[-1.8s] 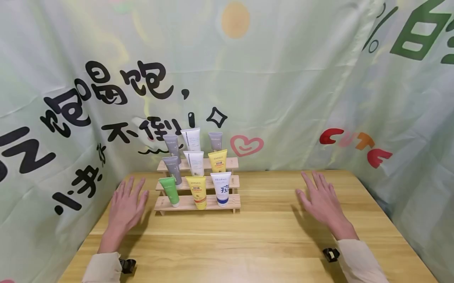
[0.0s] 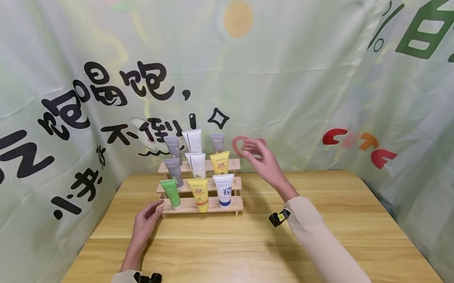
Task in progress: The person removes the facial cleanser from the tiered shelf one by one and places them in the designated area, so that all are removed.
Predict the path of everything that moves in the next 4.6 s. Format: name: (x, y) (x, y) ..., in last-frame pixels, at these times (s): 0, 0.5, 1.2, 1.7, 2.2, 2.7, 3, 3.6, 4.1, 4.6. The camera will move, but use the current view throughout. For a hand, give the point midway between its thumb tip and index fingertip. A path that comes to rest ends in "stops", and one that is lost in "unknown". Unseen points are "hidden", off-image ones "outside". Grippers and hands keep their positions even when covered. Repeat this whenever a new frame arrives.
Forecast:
gray cleanser tube with white cap: (218, 145) (218, 145) (218, 145) (222, 144) (234, 145) (252, 164) (260, 172) (256, 183) (252, 185) (252, 186)
right hand: (247, 147) (232, 138) (224, 141) (226, 139) (239, 135) (255, 149) (265, 160) (262, 177) (259, 180) (259, 184)

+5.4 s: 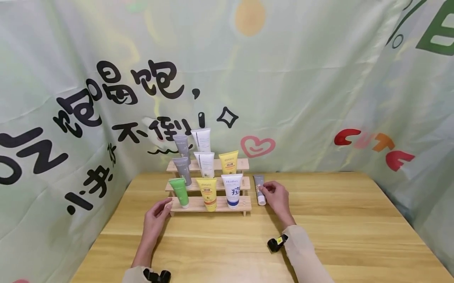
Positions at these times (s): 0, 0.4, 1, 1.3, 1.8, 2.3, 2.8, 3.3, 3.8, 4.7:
white cleanser tube with green cap: (203, 145) (203, 145) (203, 145) (203, 145) (203, 145) (203, 145) (203, 145) (203, 145) (203, 144) (216, 127)
right hand: (267, 187) (271, 184) (268, 170) (263, 160) (246, 144) (231, 131) (216, 128) (205, 131) (207, 137) (223, 115)

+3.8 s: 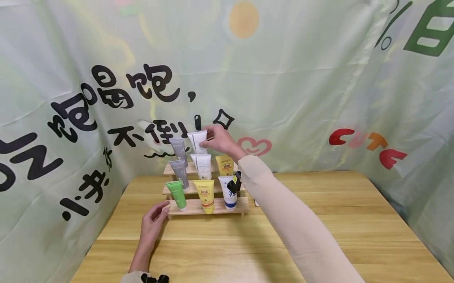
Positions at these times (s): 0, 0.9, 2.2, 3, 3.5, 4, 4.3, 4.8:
white cleanser tube with green cap: (199, 146) (212, 129) (254, 151) (267, 177) (273, 183) (279, 184) (277, 185) (276, 188)
right hand: (204, 140) (219, 117) (255, 132) (270, 162) (280, 169) (285, 178) (284, 181) (283, 184)

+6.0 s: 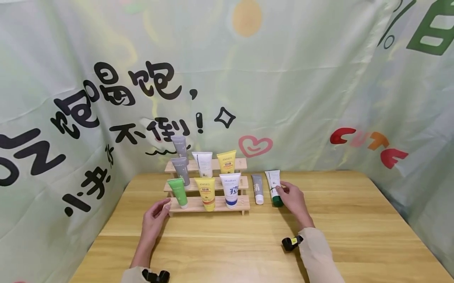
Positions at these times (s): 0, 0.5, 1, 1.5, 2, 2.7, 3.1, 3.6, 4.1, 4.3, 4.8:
right hand: (284, 186) (284, 185) (285, 183) (283, 175) (269, 166) (240, 148) (212, 135) (184, 128) (178, 133) (179, 135) (185, 144)

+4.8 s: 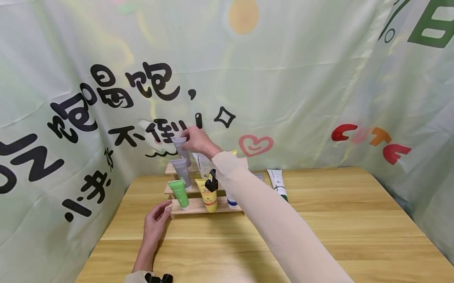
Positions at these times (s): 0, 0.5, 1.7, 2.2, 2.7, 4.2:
gray cleanser tube with white cap: (182, 150) (187, 137) (241, 124) (263, 146) (274, 158) (304, 174)
right hand: (185, 145) (191, 126) (242, 105) (264, 129) (276, 149) (313, 172)

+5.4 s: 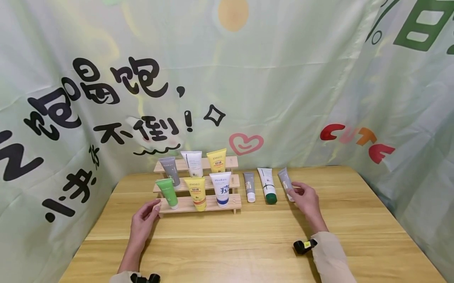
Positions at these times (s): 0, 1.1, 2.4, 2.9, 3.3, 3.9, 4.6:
yellow cleanser tube: (217, 163) (217, 163) (217, 163) (217, 163) (217, 163) (217, 163) (226, 157)
right hand: (294, 188) (293, 188) (270, 170) (245, 164) (230, 164) (225, 166) (232, 160)

